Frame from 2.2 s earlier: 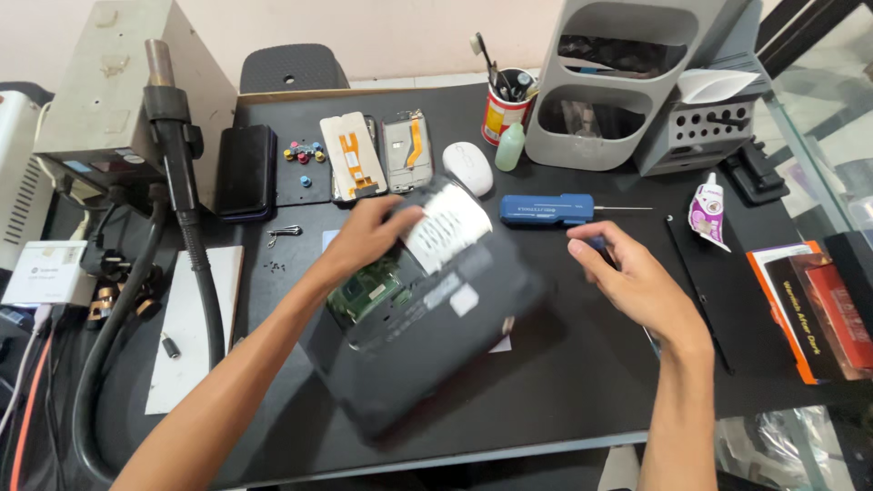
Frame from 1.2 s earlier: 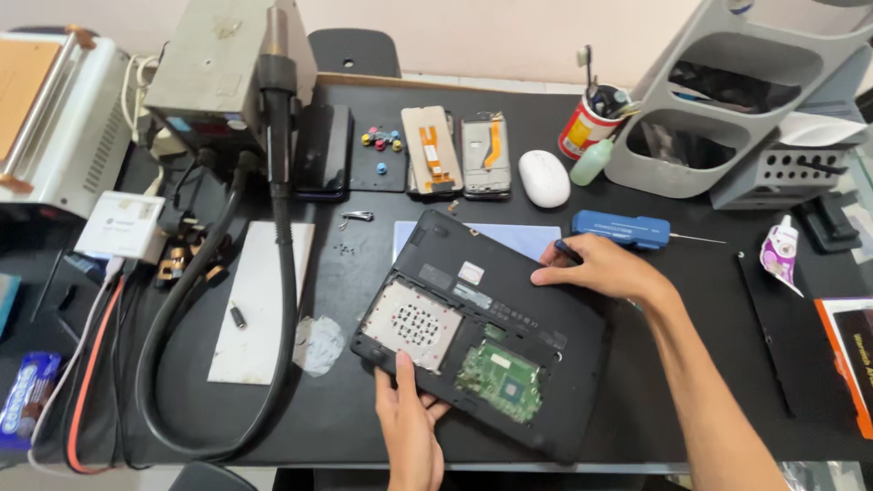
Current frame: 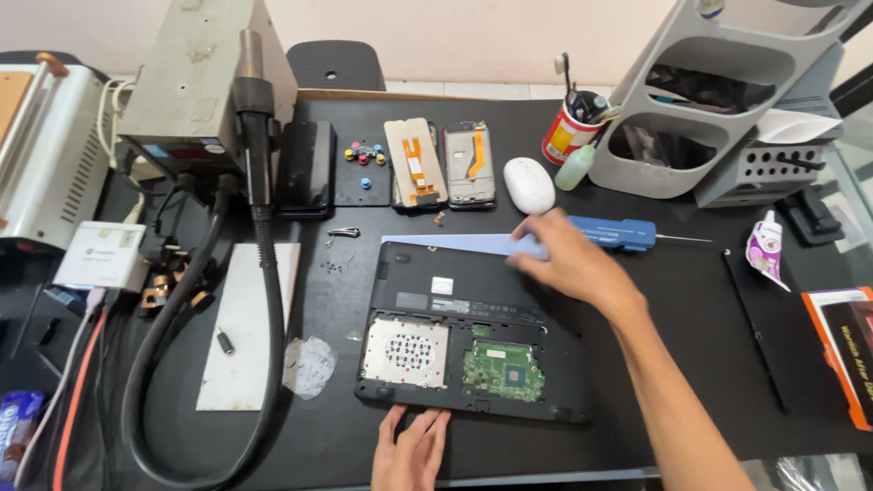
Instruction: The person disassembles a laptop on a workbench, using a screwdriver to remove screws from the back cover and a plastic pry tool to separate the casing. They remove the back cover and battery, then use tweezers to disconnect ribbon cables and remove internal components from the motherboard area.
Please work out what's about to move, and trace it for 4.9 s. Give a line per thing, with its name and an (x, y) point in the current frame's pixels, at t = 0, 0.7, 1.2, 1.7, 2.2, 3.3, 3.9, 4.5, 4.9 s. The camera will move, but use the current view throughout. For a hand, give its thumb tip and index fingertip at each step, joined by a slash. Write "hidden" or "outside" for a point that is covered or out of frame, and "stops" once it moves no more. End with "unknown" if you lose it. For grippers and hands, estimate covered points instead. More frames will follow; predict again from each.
slim dark precision screwdriver: (574, 226) (649, 220) (642, 229) (634, 219) (635, 212) (637, 216) (632, 221) stops
left hand: (418, 418)/(406, 402) (548, 301)/(555, 293) (572, 259)/(578, 253) (577, 261)/(580, 253) (577, 261)/(578, 252) (565, 249)/(580, 248) (569, 252)/(577, 251) (574, 264)/(575, 253) (577, 266)/(577, 254)
right hand: (513, 262)/(519, 239) (657, 209)/(708, 188) (626, 219)/(687, 203) (628, 205)/(669, 190) (634, 208)/(674, 188) (652, 213)/(669, 199) (644, 219)/(658, 202) (630, 217)/(670, 196) (641, 207)/(676, 192)

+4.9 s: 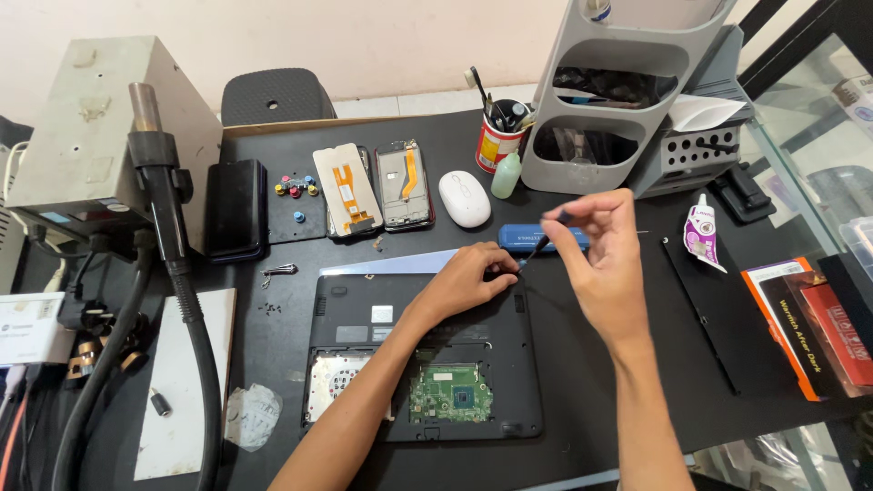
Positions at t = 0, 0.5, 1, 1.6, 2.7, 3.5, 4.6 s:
slim dark precision screwdriver: (543, 240) (547, 236) (547, 233) (421, 261) (305, 235) (277, 216) (293, 226)
left hand: (513, 281)/(513, 269) (514, 282)/(514, 268) (468, 272)/(463, 264) (276, 302)/(283, 302) (316, 233)/(328, 223) (336, 234)/(323, 227) (330, 232)/(322, 221)
right hand: (547, 223)/(574, 206) (559, 225)/(578, 197) (576, 219)/(614, 198) (442, 246)/(470, 217) (304, 224)/(324, 198) (272, 230)/(281, 201) (299, 210)/(304, 188)

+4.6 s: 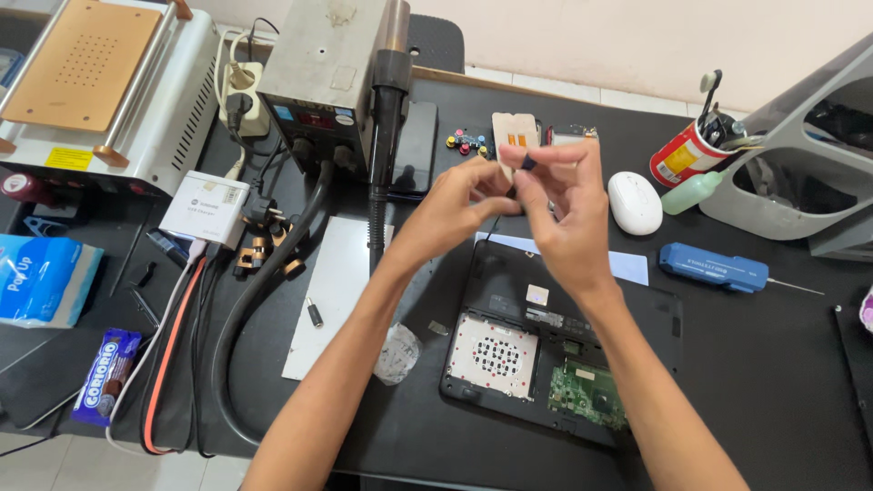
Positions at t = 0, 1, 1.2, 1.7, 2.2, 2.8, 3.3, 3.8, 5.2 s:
slim dark precision screwdriver: (510, 195) (575, 199) (577, 212) (568, 216) (565, 220) (683, 248) (673, 253) (673, 252) (679, 263)
left hand: (514, 207)/(505, 192) (445, 239)/(445, 233) (442, 263)/(437, 245) (478, 253)/(461, 234) (483, 248)/(466, 227) (552, 291)/(556, 263) (563, 296)/(569, 272) (566, 295)/(571, 270) (604, 280)/(608, 274)
right hand: (522, 180)/(540, 160) (585, 189)/(619, 156) (592, 200)/(625, 169) (580, 206)/(609, 177) (565, 200)/(606, 183) (706, 240)/(752, 217) (683, 242)/(728, 225) (675, 225)/(726, 213) (676, 239)/(729, 231)

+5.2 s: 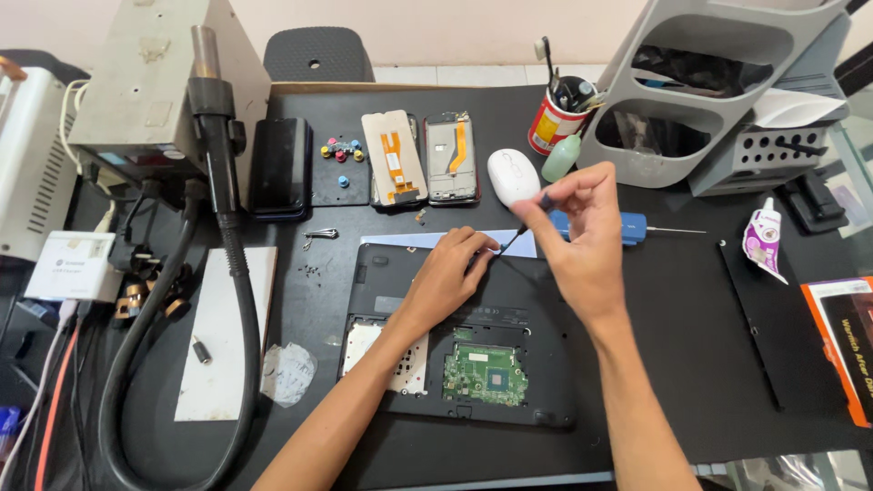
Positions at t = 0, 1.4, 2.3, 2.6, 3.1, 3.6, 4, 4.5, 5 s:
slim dark precision screwdriver: (524, 226) (523, 220) (521, 215) (514, 216) (456, 337) (489, 398) (500, 399) (482, 421) (478, 429)
left hand: (489, 255)/(493, 248) (489, 258)/(491, 249) (494, 266)/(490, 246) (448, 250)/(439, 247) (289, 294)/(301, 278) (402, 333)/(397, 320) (474, 440)/(493, 401) (469, 433)/(501, 423) (476, 443)/(497, 408)
right hand: (518, 204)/(556, 187) (533, 207)/(547, 187) (531, 205)/(556, 167) (544, 203)/(587, 172) (479, 336)/(506, 300) (503, 407)/(519, 388) (489, 413)/(522, 398) (489, 443)/(493, 427) (481, 467)/(506, 441)

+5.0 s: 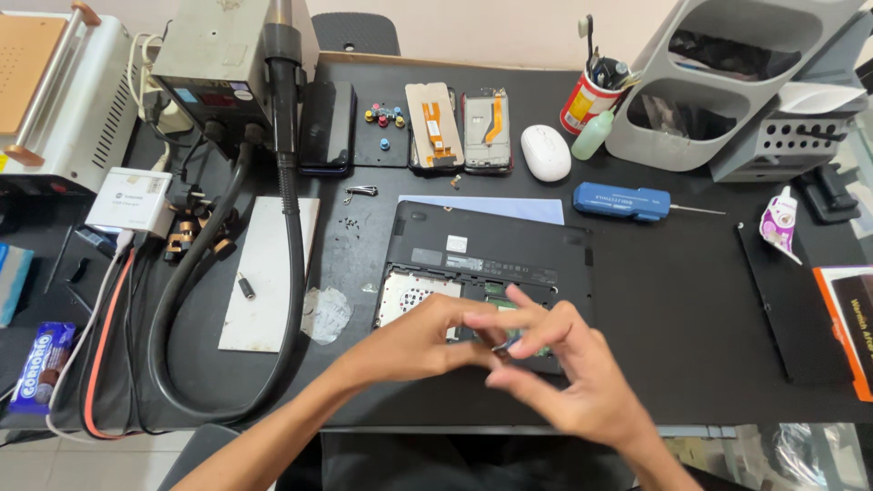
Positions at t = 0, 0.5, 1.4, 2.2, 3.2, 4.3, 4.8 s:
black laptop: (486, 289) (486, 289) (486, 289) (486, 289) (481, 293) (468, 312) (465, 284)
slim dark precision screwdriver: (502, 346) (500, 345) (509, 321) (642, 229) (657, 296) stops
left hand: (498, 363)/(517, 338) (507, 372)/(498, 340) (469, 367)/(477, 340) (339, 243)/(343, 234) (468, 391)/(478, 403) (423, 338)/(427, 327) (445, 241)/(426, 213)
right hand: (503, 381)/(529, 353) (487, 362)/(509, 341) (529, 327)/(554, 288) (638, 244)/(649, 225) (546, 245)/(555, 224) (539, 296)/(573, 290) (494, 393)/(502, 346)

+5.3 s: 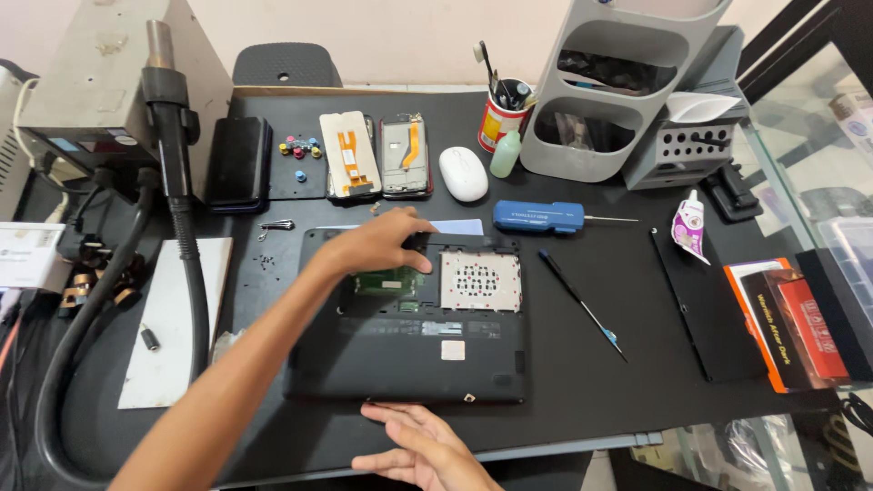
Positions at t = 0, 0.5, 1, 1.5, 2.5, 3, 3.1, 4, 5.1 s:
black laptop: (406, 316) (413, 310) (413, 310) (413, 310) (413, 310) (413, 310) (413, 310) (419, 296) (441, 339)
black plastic pry tool: hidden hidden hidden hidden hidden (566, 289) (576, 280) (549, 301) (601, 347)
left hand: (429, 275)/(436, 233) (418, 267)/(433, 231) (419, 256)/(429, 224) (418, 251)/(429, 220) (422, 254)/(422, 226) (400, 250)/(377, 210) (376, 246)/(350, 209) (338, 256)/(302, 210) (329, 353)/(296, 315)
right hand: (395, 422)/(378, 407) (406, 404)/(381, 405) (416, 349)/(419, 360) (483, 79)/(497, 69) (608, 79)/(620, 92) (565, 286)/(572, 275) (563, 285)/(558, 289) (554, 297)/(536, 318) (614, 352)/(578, 363)

